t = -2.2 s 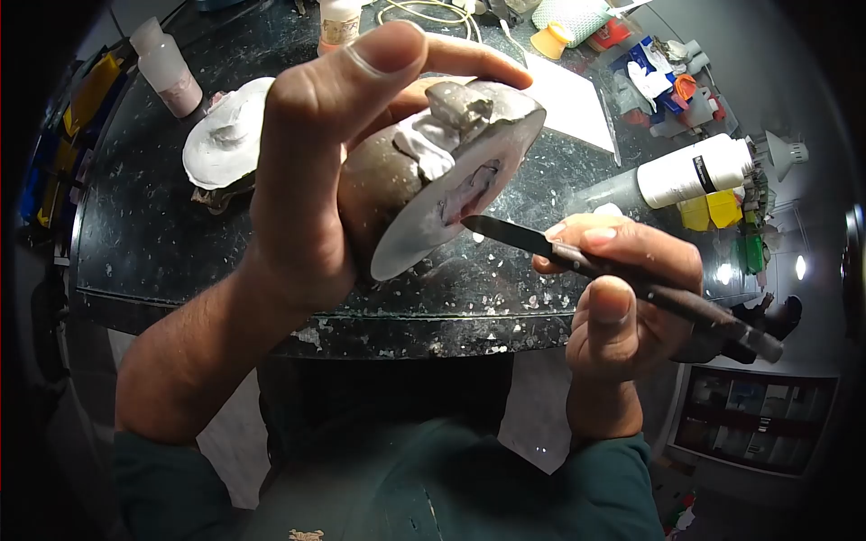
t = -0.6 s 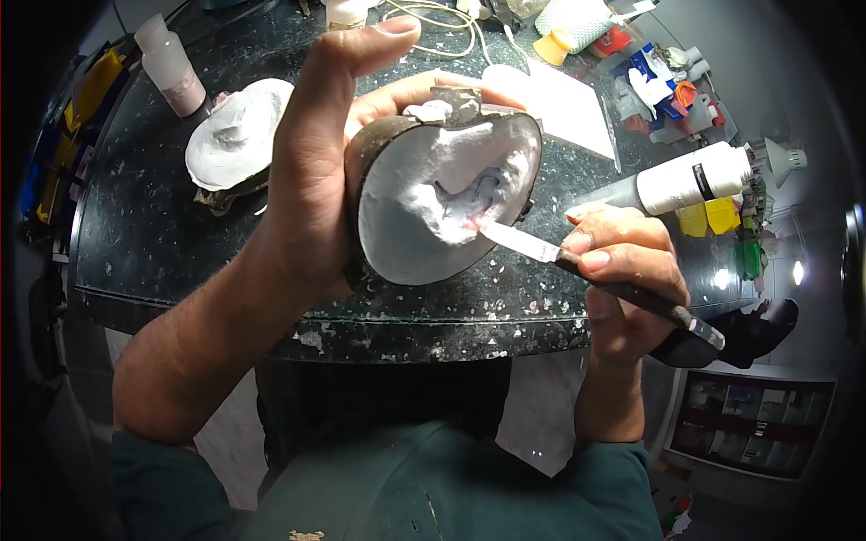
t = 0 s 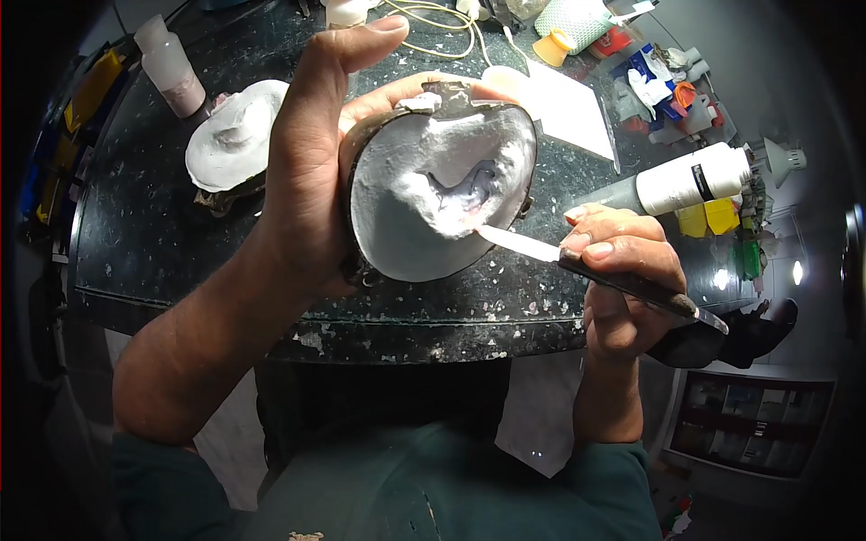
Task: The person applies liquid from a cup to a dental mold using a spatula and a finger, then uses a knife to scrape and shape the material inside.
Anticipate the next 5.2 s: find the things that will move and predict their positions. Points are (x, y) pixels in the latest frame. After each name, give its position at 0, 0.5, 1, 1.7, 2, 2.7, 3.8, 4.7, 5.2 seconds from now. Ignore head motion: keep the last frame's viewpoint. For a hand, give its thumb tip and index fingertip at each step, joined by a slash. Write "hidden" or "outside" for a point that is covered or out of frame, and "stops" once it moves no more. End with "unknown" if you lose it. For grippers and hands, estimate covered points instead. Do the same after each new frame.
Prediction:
metal dental flask with hollow plaster mold: (440, 187) (438, 185) (429, 175) (458, 250) (434, 189) (443, 171) hidden (439, 180) (441, 183)
double-ended wax knife with wooden handle: (616, 280) (619, 295) (528, 294) (645, 253) (675, 297) (702, 249) (637, 229) stops
left hand: (436, 166)/(389, 22) (430, 152)/(434, 25) (342, 39)/(470, 76) (409, 36)/(502, 122) (391, 19)/(493, 94) (394, 14)/(470, 55) unknown
right hand: (571, 273)/(590, 251) (580, 287)/(596, 266) (475, 285)/(509, 273) (590, 237)/(595, 225) (637, 251)/(648, 264) (686, 245)/(674, 185) (601, 227)/(601, 183) (586, 242)/(596, 191) (588, 252)/(594, 189)

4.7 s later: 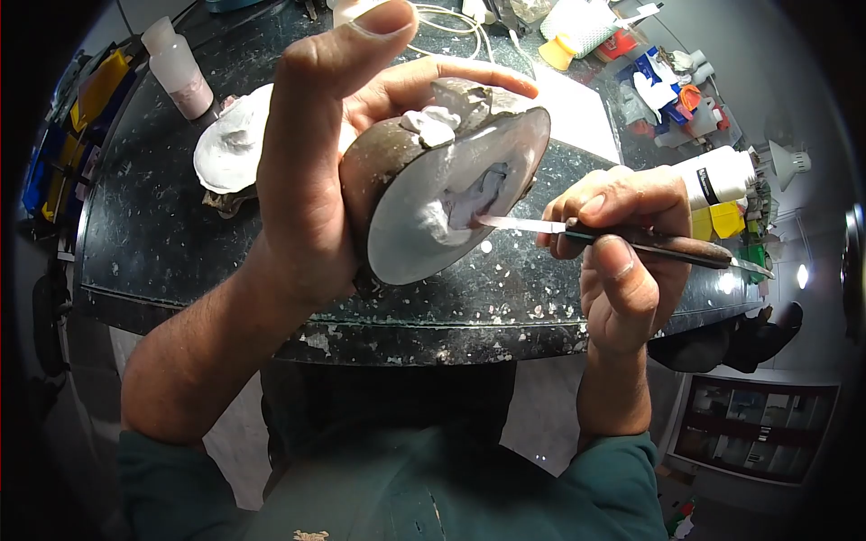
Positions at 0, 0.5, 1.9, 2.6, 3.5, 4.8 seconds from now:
metal dental flask with hollow plaster mold: (447, 185) (448, 188) (445, 184) (451, 169) (434, 165) (453, 197)
double-ended wax knife with wooden handle: (639, 242) (643, 236) (648, 230) (658, 281) (659, 271) (659, 271)
left hand: outside/(515, 91) (343, 9)/(497, 69) (295, 73)/outside (356, 62)/(442, 20) (382, 18)/(471, 76) (388, 80)/(474, 53)
right hand: (591, 247)/(601, 196) (593, 257)/(599, 194) (608, 224)/(621, 183) (646, 278)/(664, 295) (508, 382)/(502, 385) (549, 302)/(495, 200)

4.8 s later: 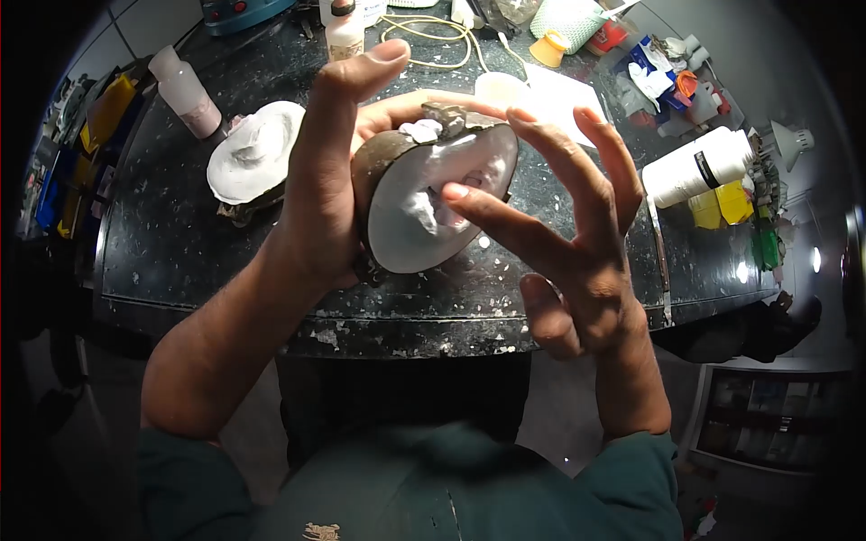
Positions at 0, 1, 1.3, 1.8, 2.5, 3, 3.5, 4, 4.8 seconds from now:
metal dental flask with hollow plaster mold: (433, 192) (437, 197) (432, 194) (426, 189) (432, 204) (450, 201) (469, 208) (434, 190) (424, 200)
double-ended wax knife with wooden handle: (660, 257) (660, 257) (660, 257) (660, 257) (660, 257) (660, 257) (674, 289) (628, 203) (598, 188)
left hand: (360, 94)/(446, 60) (431, 153)/(397, 31) (389, 116)/(436, 36) (360, 87)/(426, 37) (392, 76)/(466, 68) (385, 160)/(454, 41) (446, 205)/(475, 68) (425, 115)/(425, 36) (492, 207)/(511, 89)
right hand: (530, 284)/(477, 193) (531, 311)/(478, 218) (529, 305)/(491, 204) (504, 325)/(467, 220) (503, 291)/(467, 231) (683, 268)/(666, 249) (675, 276)/(677, 293) (652, 218)/(623, 166) (605, 202)/(598, 141)

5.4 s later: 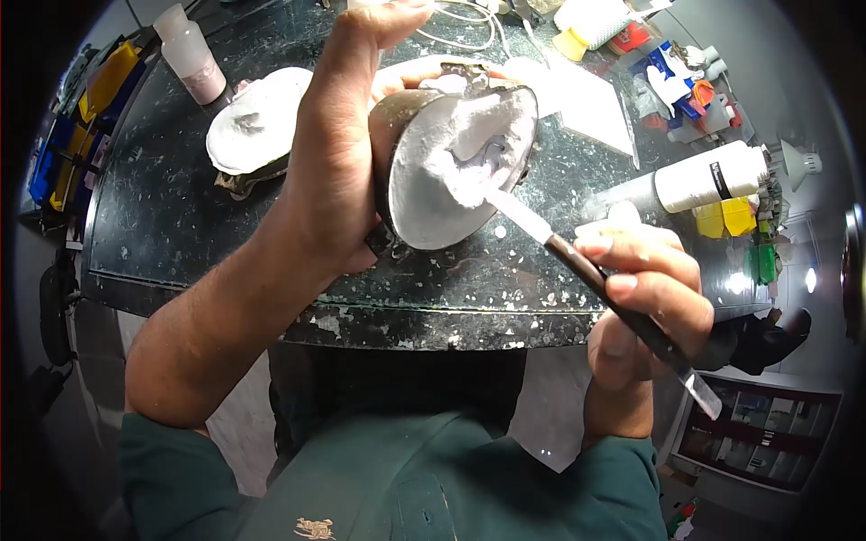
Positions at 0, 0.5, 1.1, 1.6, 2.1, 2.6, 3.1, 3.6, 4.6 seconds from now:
metal dental flask with hollow plaster mold: (456, 162) (474, 168) (490, 191) (484, 186) (476, 174) (474, 174) (453, 157) (463, 159) (463, 171)
double-ended wax knife with wooden handle: (616, 298) (674, 248) (668, 209) (684, 212) (647, 219) (649, 209) (682, 245) (706, 278) (706, 278)
left hand: (388, 58)/outside (263, 19)/(551, 44) outside/(547, 99) outside/(533, 86) (464, 212)/(458, 10) (465, 176)/(438, 1) (397, 55)/(438, 21) outside/(517, 87) (383, 2)/(516, 90)
right hand: (597, 321)/(627, 280) (734, 286)/(688, 203) (709, 218)/(668, 164) (746, 226)/(691, 170) (692, 223)/(655, 188) (703, 213)/(660, 182) (693, 257)/(688, 244) (639, 250)/(645, 216) (505, 335)/(531, 238)

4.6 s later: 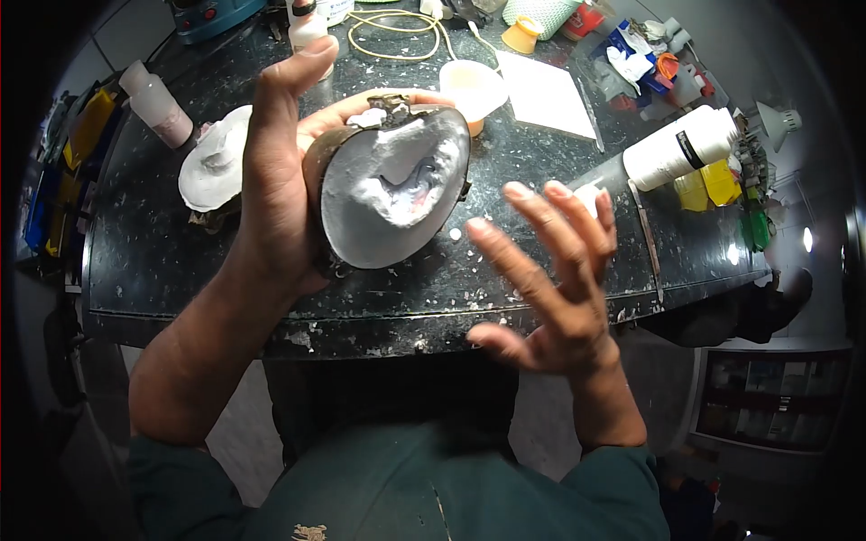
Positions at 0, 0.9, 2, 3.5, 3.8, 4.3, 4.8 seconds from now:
metal dental flask with hollow plaster mold: (391, 183) (389, 192) (386, 198) (394, 205) (398, 198) (408, 201) (400, 199)
double-ended wax knife with wooden handle: (649, 243) (649, 243) (649, 243) (649, 243) (652, 251) (654, 256) (681, 274)
left hand: (289, 44)/(439, 94) (301, 57)/(434, 88) (338, 115)/(362, 25) (382, 158)/(407, 74) (363, 114)/(386, 45) (432, 202)/(396, 42) (321, 83)/(403, 68)
right hand: (461, 334)/(474, 237) (430, 294)/(439, 202) (455, 306)/(441, 218) (455, 284)/(429, 233) (551, 274)/(511, 240) (651, 251)/(662, 258) (706, 282)/(684, 239)

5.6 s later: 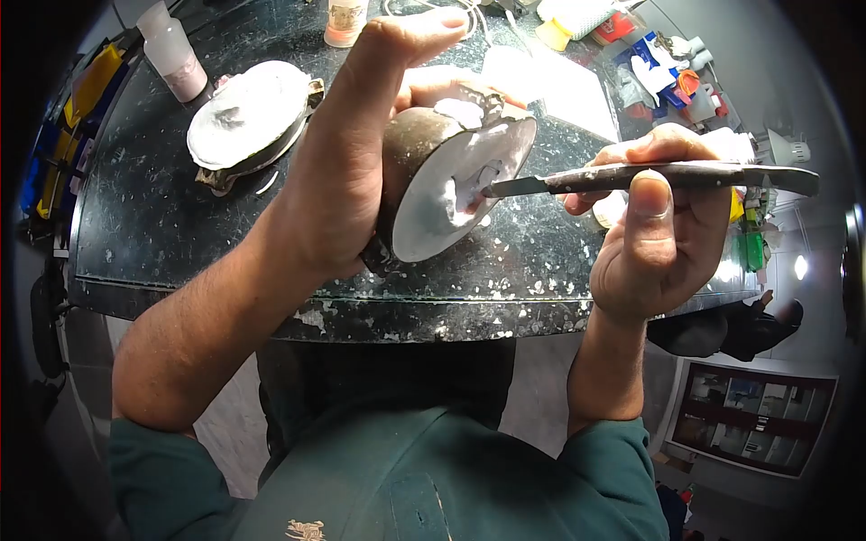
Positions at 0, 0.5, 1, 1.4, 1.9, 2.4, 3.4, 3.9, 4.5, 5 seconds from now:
metal dental flask with hollow plaster mold: (455, 176) (451, 167) (459, 161) (467, 174) (473, 165) (460, 161) (446, 160) (447, 161) (441, 157) (456, 157)
double-ended wax knife with wooden handle: (652, 176) (639, 259) (683, 261) (664, 233) (672, 228) (672, 213) (640, 242) (638, 253) (623, 270) hidden
left hand: (554, 127)/(559, 17) (447, 164)/(414, 5) (401, 28)/outside outside/(554, 87) (499, 192)/outside (514, 201)/(585, 5) (441, 142)/outside (464, 121)/outside (389, 67)/outside (439, 4)/(496, 57)
right hand: (656, 186)/(646, 138) (639, 281)/(667, 226) (712, 320)/(703, 223) (690, 260)/(670, 184) (697, 258)/(679, 183) (708, 245)/(688, 182) (648, 267)/(659, 208) (632, 275)/(666, 225) (627, 343)/(646, 257) (689, 259)/(682, 243)

